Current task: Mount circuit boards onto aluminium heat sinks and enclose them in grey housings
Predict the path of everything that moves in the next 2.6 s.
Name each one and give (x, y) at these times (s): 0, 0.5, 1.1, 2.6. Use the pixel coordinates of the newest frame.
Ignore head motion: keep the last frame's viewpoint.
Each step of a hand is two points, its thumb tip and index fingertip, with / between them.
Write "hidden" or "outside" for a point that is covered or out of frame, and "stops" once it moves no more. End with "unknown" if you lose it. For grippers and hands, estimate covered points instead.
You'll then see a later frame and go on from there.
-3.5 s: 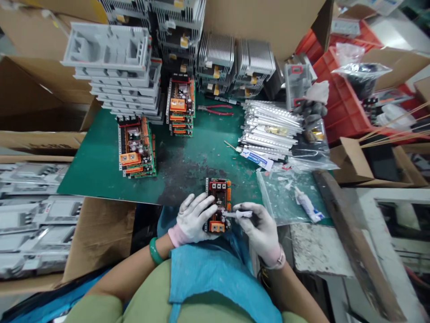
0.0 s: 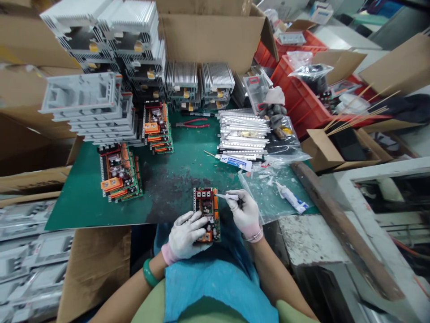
small crumpled glue tube: (232, 197) (233, 201) (233, 212) (232, 223)
right hand: (228, 197)/(226, 196) (228, 202)/(227, 200) (229, 213)/(229, 214) (227, 224)/(227, 226)

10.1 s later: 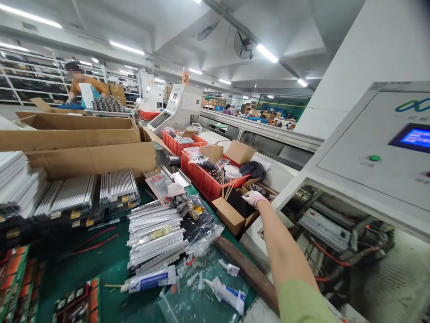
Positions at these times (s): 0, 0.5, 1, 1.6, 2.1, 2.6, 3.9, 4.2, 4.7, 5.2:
small crumpled glue tube: (230, 268) (230, 268) (230, 268) (230, 268) (230, 268) (230, 268) (230, 268) (230, 268) (230, 268) (236, 277)
full white glue tube: hidden hidden (230, 270) outside outside outside outside outside outside outside
right hand: (242, 198)/(243, 197) (246, 188)/(250, 189) (250, 253)/(247, 257) outside outside outside outside outside (248, 293)/(249, 285) (234, 276)/(236, 274)

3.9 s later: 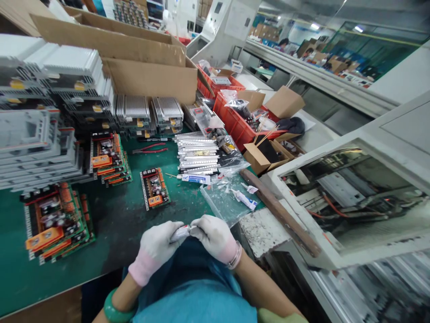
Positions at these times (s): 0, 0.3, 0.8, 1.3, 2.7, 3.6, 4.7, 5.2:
small crumpled glue tube: (251, 188) (251, 188) (251, 188) (251, 190) (238, 216) (229, 224) (244, 217) hidden
full white glue tube: (180, 233) (179, 233) (180, 230) (211, 203) (197, 213) stops
left hand: (184, 233)/(182, 229) (184, 232)/(181, 229) (185, 232)/(183, 224) (213, 208)/(213, 199) (236, 204)/(236, 203) (232, 209)/(230, 210) (233, 207)/(229, 208) (197, 207)/(198, 210)
right hand: (190, 230)/(190, 230) (216, 223)/(212, 220) (261, 195)/(261, 193) (249, 189)/(250, 189) (238, 212)/(233, 213) (231, 220)/(234, 220) (241, 223)/(246, 230) unknown

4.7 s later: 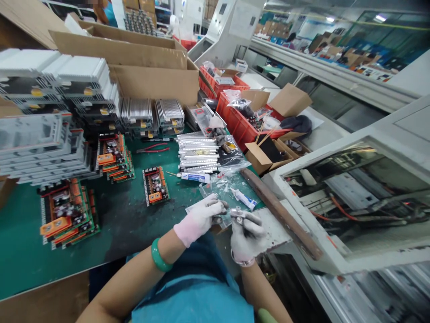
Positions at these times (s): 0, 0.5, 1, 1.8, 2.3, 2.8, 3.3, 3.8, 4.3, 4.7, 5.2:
full white glue tube: (191, 208) (191, 208) (191, 208) (193, 215) (186, 226) (174, 237) (167, 235) (168, 237) (163, 235) (160, 241) (158, 240)
left hand: (225, 204)/(224, 205) (191, 203)/(193, 207) (183, 198)/(183, 199) (173, 198)/(175, 201) (176, 213)/(178, 213) (167, 226)/(175, 221) (161, 225)/(172, 217) (162, 225)/(171, 218) (145, 221)/(154, 219) (142, 224)/(154, 219) (139, 225)/(153, 220)

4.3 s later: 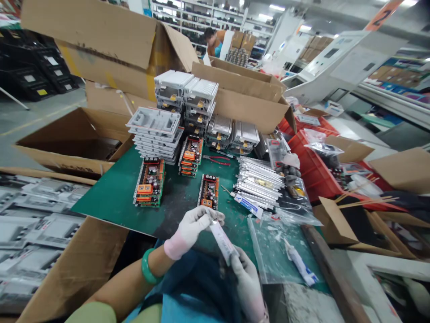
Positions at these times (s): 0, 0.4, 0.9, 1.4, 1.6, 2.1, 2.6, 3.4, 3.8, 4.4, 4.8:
orange and black circuit board: (209, 192) (209, 192) (209, 192) (209, 192) (209, 192) (209, 186) (214, 177) stops
orange and black circuit board: (191, 150) (191, 150) (191, 150) (191, 150) (191, 150) (191, 150) (191, 150) (192, 148) (217, 235) (216, 241) (217, 243)
full white glue tube: (224, 242) (221, 246) (219, 244) (227, 244) (243, 246) (338, 257) (335, 256) (321, 254) (275, 236) (252, 222) (247, 222)
left hand: (212, 219)/(212, 220) (211, 220)/(213, 220) (211, 220)/(213, 221) (222, 225)/(219, 226) (233, 246)/(233, 223) (204, 203)/(209, 195) (211, 182)/(217, 171) (193, 164)/(195, 154) (214, 261)/(218, 255) (217, 274)/(217, 241) (216, 271)/(217, 245)
right hand: (231, 251)/(224, 244) (233, 251)/(222, 261) (230, 249)/(221, 244) (229, 256)/(225, 240) (257, 255)/(244, 245) (368, 278)/(355, 272) (346, 257)/(340, 255) (351, 266)/(328, 260) (301, 238)/(282, 230) (265, 224)/(260, 214) (262, 223)/(255, 217)

